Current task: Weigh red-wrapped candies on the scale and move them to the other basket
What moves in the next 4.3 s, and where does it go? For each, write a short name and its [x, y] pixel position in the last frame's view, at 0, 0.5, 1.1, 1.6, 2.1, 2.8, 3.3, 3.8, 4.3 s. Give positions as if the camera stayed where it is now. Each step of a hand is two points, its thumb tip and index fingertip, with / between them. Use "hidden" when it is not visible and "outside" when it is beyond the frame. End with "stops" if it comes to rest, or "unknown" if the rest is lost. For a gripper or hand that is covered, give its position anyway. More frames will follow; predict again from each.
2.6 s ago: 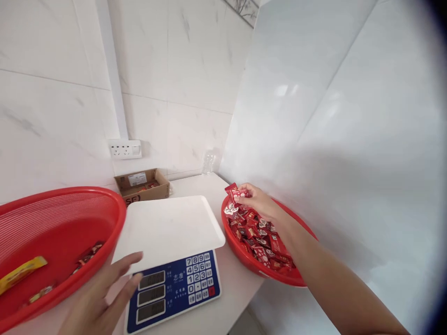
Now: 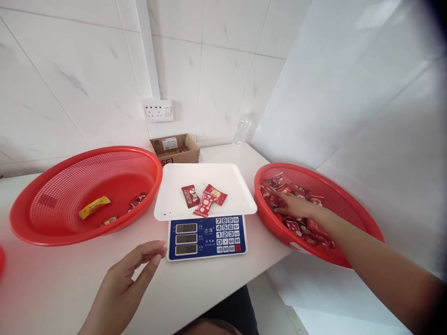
red candy with gold picture: hidden hidden hidden [208, 238] [209, 205] [197, 188] stops
red candy with black lettering: hidden hidden [261, 198] [187, 224] [161, 218] [198, 260] [218, 290] [228, 256] [217, 203]
glossy red candy: hidden hidden hidden [184, 236] [151, 236] [188, 287] [205, 323] [185, 300] [182, 292]
right hand: [273, 210]/[271, 190] [277, 208]/[276, 203] [266, 205]/[267, 193] [206, 242]/[200, 224] [221, 205]/[218, 201] [212, 246]/[203, 238] [222, 289]/[224, 290] [238, 251]/[241, 256] [228, 211]/[225, 213]

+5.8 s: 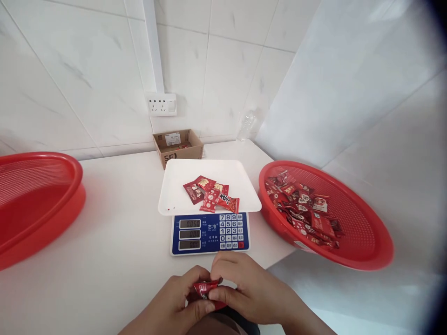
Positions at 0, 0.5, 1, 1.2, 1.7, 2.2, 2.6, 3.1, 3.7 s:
red candy with white dots: [210, 200] [210, 200] [210, 200] [210, 200] [205, 207] [207, 199] [155, 204] [91, 223] [91, 223]
red candy with black lettering: [228, 202] [228, 202] [228, 199] [232, 196] [120, 211] [69, 258] stops
glossy red candy: [208, 291] [311, 208] hidden hidden hidden hidden hidden hidden hidden
right hand: [209, 294]/[214, 296] [297, 203]/[299, 197] [227, 204]/[223, 193] [230, 199]/[227, 190] [204, 214]/[189, 202] [211, 201]/[202, 202] [196, 197]/[193, 186] [200, 192]/[191, 187] [192, 196]/[192, 188]

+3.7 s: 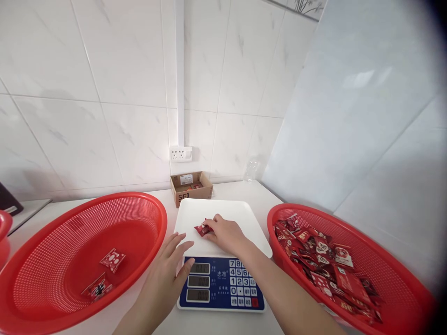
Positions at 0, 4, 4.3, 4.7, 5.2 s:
dark red candy with cartoon: [203, 229] [132, 244] stops
small red and white candy: hidden hidden hidden [233, 218] [207, 232]
red candy with white emblem: hidden hidden hidden [248, 227] [223, 238]
red and black candy: hidden hidden [308, 203] [245, 207] [230, 211]
large red candy packet: hidden hidden hidden [260, 236] [250, 239]
right hand: [203, 235]/[203, 227] [277, 220]/[277, 219] [290, 206]/[292, 206] [233, 215]/[238, 213] [223, 220]/[225, 219]

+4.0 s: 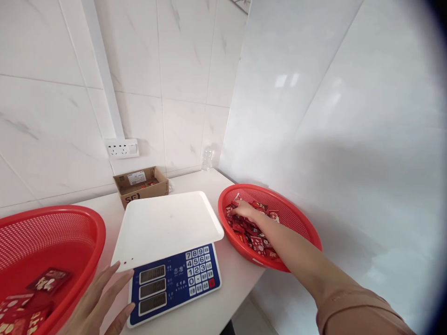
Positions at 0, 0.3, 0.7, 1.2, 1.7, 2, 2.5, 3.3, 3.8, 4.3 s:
small red and white candy: hidden hidden [183, 213] [155, 236] stops
red candy with white emblem: hidden hidden [187, 223] [161, 243] [161, 243] [161, 243] [161, 243] [161, 243] [161, 243] hidden
red and black candy: hidden [248, 184] [196, 199] [182, 207] [181, 206] [178, 211] [171, 218] stops
large red candy packet: hidden hidden [206, 226] [195, 232] [195, 230] [201, 229] [140, 332] outside [171, 228] [165, 239]
right hand: [229, 203]/[229, 203] [235, 189]/[238, 189] [184, 210]/[189, 207] [174, 217]/[177, 216] [173, 214]/[176, 216] [174, 219]/[175, 214] [163, 313]/[151, 299] outside [180, 231]/[178, 223] [235, 228]/[231, 220]

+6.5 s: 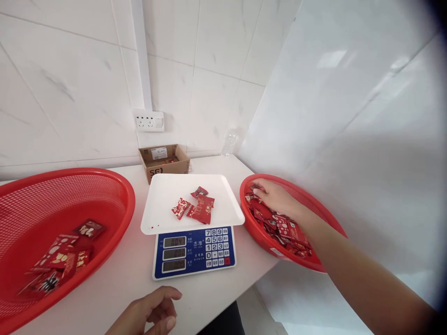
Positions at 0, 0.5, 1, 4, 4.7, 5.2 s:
red plastic basket: hidden hidden hidden hidden [34, 233] [57, 223]
small red and silver candy: [256, 189] [183, 200] stops
right hand: [255, 189]/[249, 187] [189, 200]/[187, 200] [239, 251]/[242, 267] [221, 263]/[218, 267] unknown

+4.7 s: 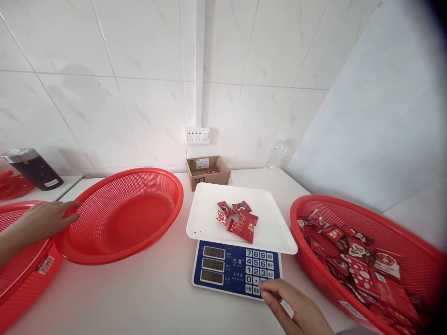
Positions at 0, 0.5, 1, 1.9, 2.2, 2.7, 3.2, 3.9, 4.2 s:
red plastic basket: [120, 215] [132, 210] [136, 209] [131, 211] stops
small red and white candy: [223, 218] [223, 218] [223, 218] [217, 217] [216, 222] [184, 220] [163, 227] [163, 227] hidden
red candy with white emblem: hidden hidden hidden hidden [237, 227] [235, 227] [238, 225] [164, 210] hidden
large red candy packet: [244, 225] [244, 225] [244, 225] [245, 223] [250, 222] [189, 233] hidden hidden hidden
left hand: [82, 205]/[79, 204] [95, 208]/[94, 202] [115, 200]/[116, 196] [223, 214]/[224, 216] [213, 210]/[215, 215] [194, 221]/[186, 226] [169, 208]/[162, 193] [168, 211]/[171, 208] [175, 214]/[177, 208]

